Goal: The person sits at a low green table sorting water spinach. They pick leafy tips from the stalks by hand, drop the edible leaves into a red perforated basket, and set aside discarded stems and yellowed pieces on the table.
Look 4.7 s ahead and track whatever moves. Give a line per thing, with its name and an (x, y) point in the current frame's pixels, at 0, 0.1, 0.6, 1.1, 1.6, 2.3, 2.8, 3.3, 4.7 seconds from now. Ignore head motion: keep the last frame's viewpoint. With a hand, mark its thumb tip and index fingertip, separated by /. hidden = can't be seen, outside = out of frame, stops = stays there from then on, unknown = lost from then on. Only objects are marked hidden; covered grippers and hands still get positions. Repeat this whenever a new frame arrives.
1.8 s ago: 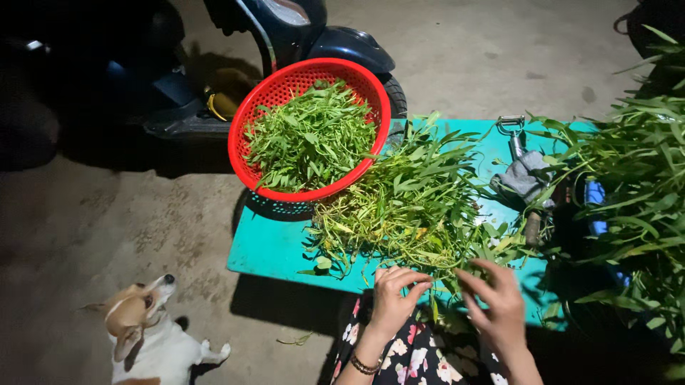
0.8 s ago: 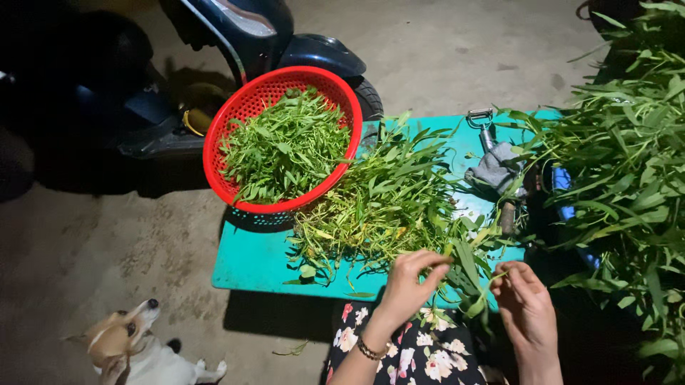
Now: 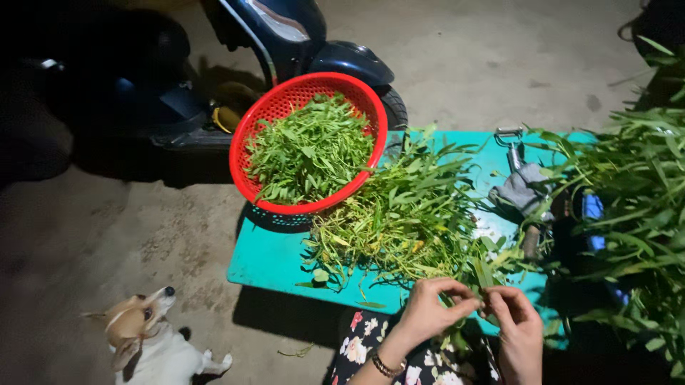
handful of leafy water spinach tips: (479, 291) (478, 290) (483, 288) (481, 282) (479, 286) (463, 282) (447, 275) (449, 277) (471, 299)
left hand: (473, 302)/(469, 298) (470, 303)/(468, 297) (419, 246)/(417, 223) (373, 223)/(370, 216) (395, 265)/(393, 259) (400, 266)/(398, 263) (415, 272)/(411, 268) (417, 271)/(412, 268) (412, 251)/(411, 244)
right hand: (493, 294)/(487, 290) (494, 292)/(487, 288) (529, 281)/(521, 277) (500, 282)/(493, 277) (491, 287)/(483, 281) (470, 270)/(466, 259) (439, 255)/(446, 247) (438, 251)/(439, 243) (477, 263)/(472, 264)

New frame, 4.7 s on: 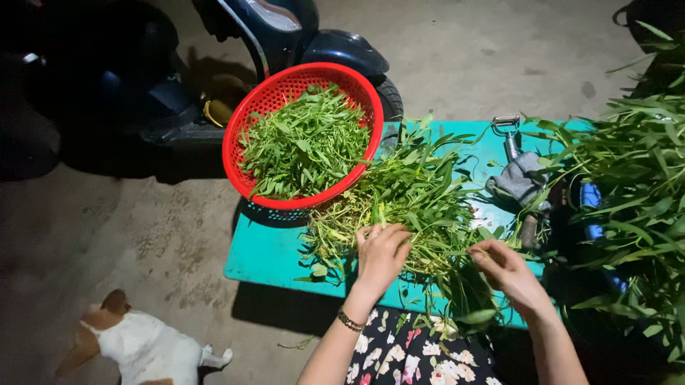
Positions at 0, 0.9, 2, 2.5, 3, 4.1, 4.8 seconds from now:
handful of leafy water spinach tips: (469, 289) (453, 280) (470, 289) (464, 288) (489, 280) (323, 125) hidden
left hand: (410, 243)/(409, 236) (418, 252)/(414, 247) (466, 272)/(471, 266) (463, 269)/(464, 266) (422, 245)/(422, 218) (318, 142)/(323, 103) (390, 208)/(393, 205)
right hand: (474, 253)/(469, 254) (449, 249)/(442, 246) (493, 253)/(486, 251) (488, 252)/(482, 251) (546, 247)/(537, 246) (500, 248)/(481, 239) (399, 270)/(401, 243)

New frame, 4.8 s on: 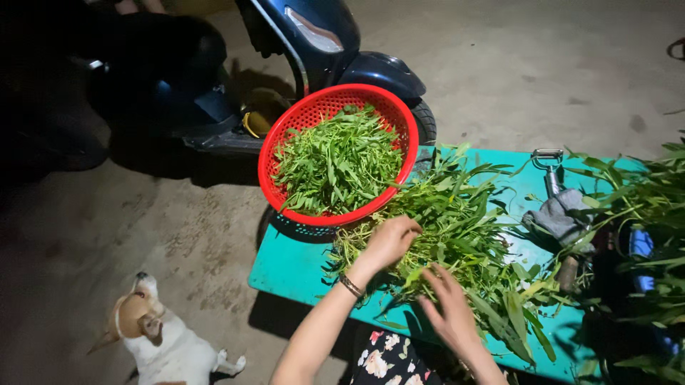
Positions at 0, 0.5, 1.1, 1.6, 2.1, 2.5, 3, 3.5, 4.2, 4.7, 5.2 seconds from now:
thin water spinach stem: hidden hidden (495, 325) (483, 334) (482, 366) outside outside outside outside (525, 344) (462, 286)
left hand: (417, 233)/(420, 229) (406, 244)/(401, 221) (396, 239)/(392, 232) (416, 288)/(390, 291) (429, 280)/(420, 269) (426, 288)/(424, 284) (431, 281)/(427, 274) (425, 290)/(424, 285) (426, 297)/(425, 292) (426, 298)/(425, 295) (419, 297)/(418, 292)
right hand: (422, 298)/(426, 270) (494, 320)/(476, 288) (512, 326)/(508, 314) (496, 327)/(491, 313) (495, 356)/(492, 337) outside outside outside outside/(549, 362) (527, 326)/(539, 310) (456, 287)/(463, 286)

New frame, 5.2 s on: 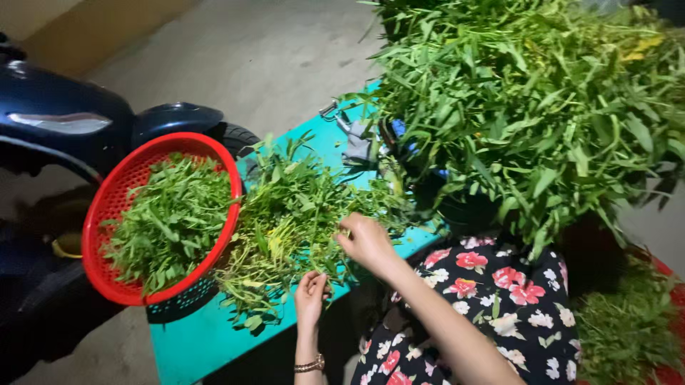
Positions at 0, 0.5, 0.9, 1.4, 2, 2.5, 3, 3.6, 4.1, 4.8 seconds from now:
gray work glove: (360, 145) (360, 145) (360, 145) (360, 145) (360, 145) (360, 145) (360, 145) (359, 141) (360, 141) (431, 175)
left hand: (326, 267)/(324, 264) (327, 262)/(324, 259) (331, 263)/(330, 259) (328, 263)/(325, 258) (332, 264)/(330, 261) (335, 265)/(333, 261) (338, 265)/(337, 261) (332, 261)/(331, 256) (339, 254)/(330, 248) (399, 242)/(388, 219)
right hand: (337, 237)/(342, 232) (373, 249)/(373, 245) (362, 264)/(364, 262) (372, 270)/(375, 268) (370, 273)/(371, 270) (376, 270)/(377, 267) (379, 269)/(381, 265) (364, 163)/(360, 153) (365, 161)/(358, 154) (471, 155)/(459, 140)

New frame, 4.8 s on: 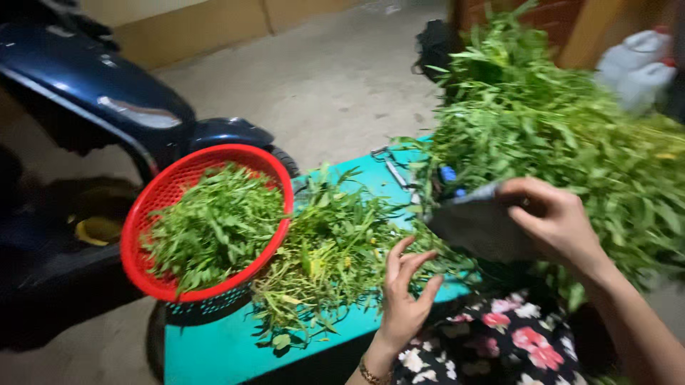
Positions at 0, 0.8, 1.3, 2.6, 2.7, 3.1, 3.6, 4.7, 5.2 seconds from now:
bunch of water spinach sprigs: hidden hidden hidden (373, 265) (374, 267) (426, 250) (433, 249) (430, 265) (443, 286)
left hand: (440, 280)/(432, 257) outside (544, 373)/(549, 347) (365, 259)/(362, 258) (367, 260)/(363, 259) (373, 254)/(370, 246) (422, 256)/(419, 252) (422, 261)/(417, 261) (327, 268)/(322, 267)
right hand: (514, 212)/(505, 197) outside (667, 371)/(662, 352) (385, 269)/(367, 248) (386, 274)/(369, 250) (439, 229)/(432, 227) (456, 244)/(449, 243) (444, 257)/(436, 260) (449, 267)/(443, 269)

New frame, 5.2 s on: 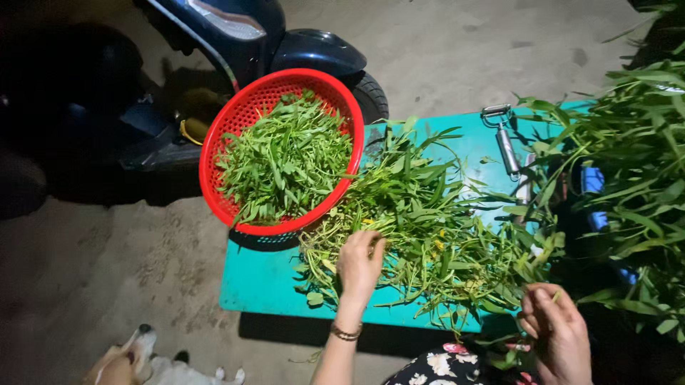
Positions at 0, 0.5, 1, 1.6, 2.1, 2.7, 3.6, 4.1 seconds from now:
bunch of water spinach sprigs: (521, 310) (489, 295) (433, 275) (519, 269) (526, 273) (542, 300) (495, 307) (494, 308)
left hand: (385, 241)/(380, 237) (389, 261)/(385, 251) (412, 272)/(407, 267) (483, 247)/(479, 233) (485, 232)/(487, 227) (475, 233)/(476, 222) (379, 242)/(372, 237) (369, 221)/(364, 218)
right hand: (540, 292)/(529, 289) (475, 284)/(470, 278) (431, 281)/(423, 260) (540, 244)/(536, 237) (552, 249)/(549, 245) (570, 262)/(567, 260) (500, 270)/(494, 270) (490, 271)/(488, 270)

